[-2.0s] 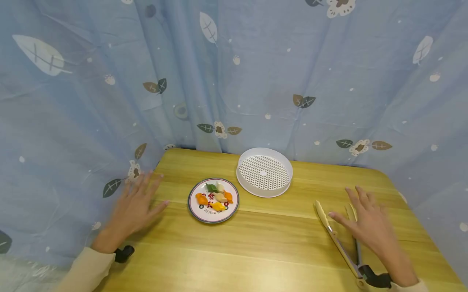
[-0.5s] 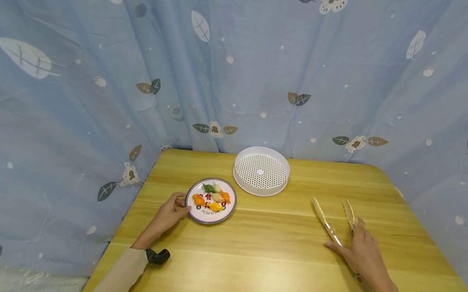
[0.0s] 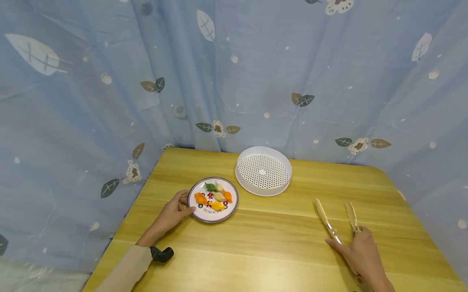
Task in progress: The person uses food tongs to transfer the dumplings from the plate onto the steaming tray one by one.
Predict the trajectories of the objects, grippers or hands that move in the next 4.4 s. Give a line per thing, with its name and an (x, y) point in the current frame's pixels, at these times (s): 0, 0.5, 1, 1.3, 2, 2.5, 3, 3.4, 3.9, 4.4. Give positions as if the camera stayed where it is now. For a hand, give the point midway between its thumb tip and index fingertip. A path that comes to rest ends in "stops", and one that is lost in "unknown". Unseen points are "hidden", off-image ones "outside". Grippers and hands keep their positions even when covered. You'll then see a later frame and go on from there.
metal tongs with cream tips: (345, 238) (346, 234) (347, 229) (345, 218) (323, 205) (307, 205) (283, 206) (268, 210) (260, 209) (259, 207)
right hand: (344, 233) (345, 237) (349, 231) (344, 223) (320, 213) (301, 210) (281, 215) (267, 219) (257, 216) (256, 212)

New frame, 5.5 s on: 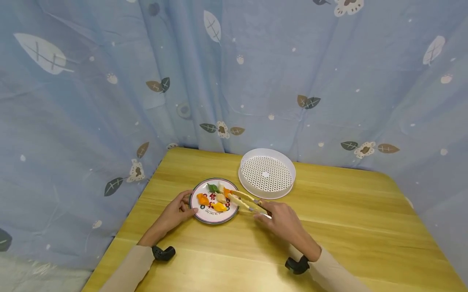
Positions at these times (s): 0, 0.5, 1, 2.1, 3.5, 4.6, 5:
metal tongs with cream tips: (258, 208) (260, 208) (273, 199) (295, 175) (287, 185) (258, 212) (256, 212)
orange dumpling: (227, 193) (228, 194) (241, 180) (273, 162) stops
right hand: (254, 213) (256, 211) (270, 200) (292, 180) (281, 188) (252, 216) (251, 217)

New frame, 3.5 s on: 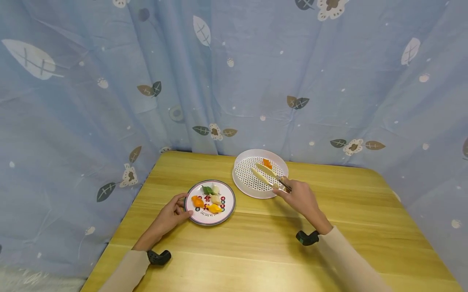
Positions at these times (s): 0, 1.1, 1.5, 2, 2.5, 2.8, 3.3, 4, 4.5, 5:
metal tongs with cream tips: (280, 184) (252, 211) (251, 211) (245, 210) (246, 210) (251, 209) (257, 201) (273, 184) (280, 177) (279, 174)
beige dumpling: (216, 200) (216, 200) (216, 200) (216, 199) (215, 199) (218, 195) (223, 185) (243, 165) (254, 161) (257, 162)
right hand: (274, 187) (247, 215) (245, 216) (241, 215) (241, 213) (244, 212) (252, 204) (269, 186) (277, 180) (276, 177)

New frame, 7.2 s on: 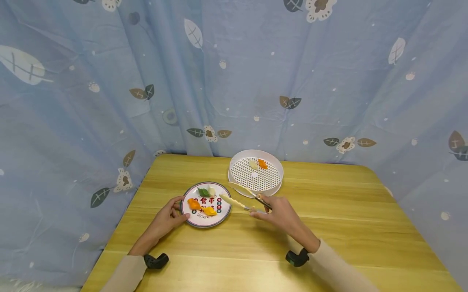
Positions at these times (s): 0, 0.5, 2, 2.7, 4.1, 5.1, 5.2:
metal tongs with cream tips: (257, 204) (246, 213) (241, 216) (245, 208) (265, 180) (263, 175) (263, 175)
yellow dumpling: (208, 211) (208, 211) (210, 208) (214, 197) (242, 165) stops
right hand: (254, 213) (245, 222) (236, 221) (242, 215) (262, 183) stops

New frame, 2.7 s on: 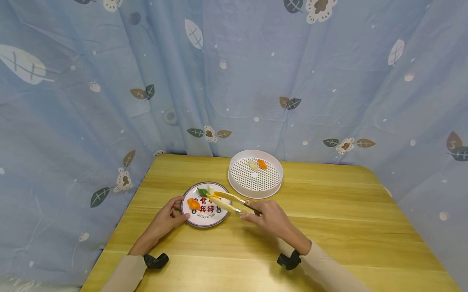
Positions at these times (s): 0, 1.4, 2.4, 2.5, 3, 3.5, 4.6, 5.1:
metal tongs with cream tips: (245, 208) (265, 180) (263, 175) (263, 175) (264, 176) (263, 178) (243, 200) (240, 201)
yellow dumpling: (214, 197) (242, 165) (245, 166) stops
right hand: (242, 215) (262, 183) (261, 181) (261, 181) (261, 177) (259, 180) (241, 209) (239, 210)

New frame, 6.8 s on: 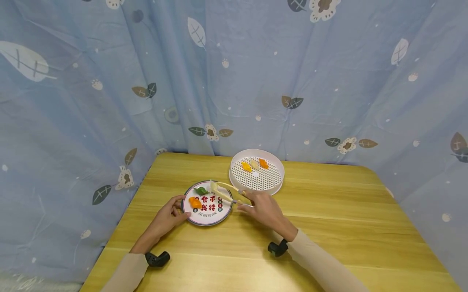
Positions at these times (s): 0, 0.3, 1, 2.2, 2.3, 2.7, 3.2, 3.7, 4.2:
metal tongs with cream tips: (242, 197) (248, 195) (262, 184) (260, 181) (259, 181) (259, 182) (257, 181) (246, 187) (237, 195)
white dumpling: (214, 186) (220, 181) (238, 169) (241, 172) stops
right hand: (237, 202) (244, 199) (259, 187) (259, 190) (260, 190) (258, 189) (257, 189) (244, 193) (235, 202)

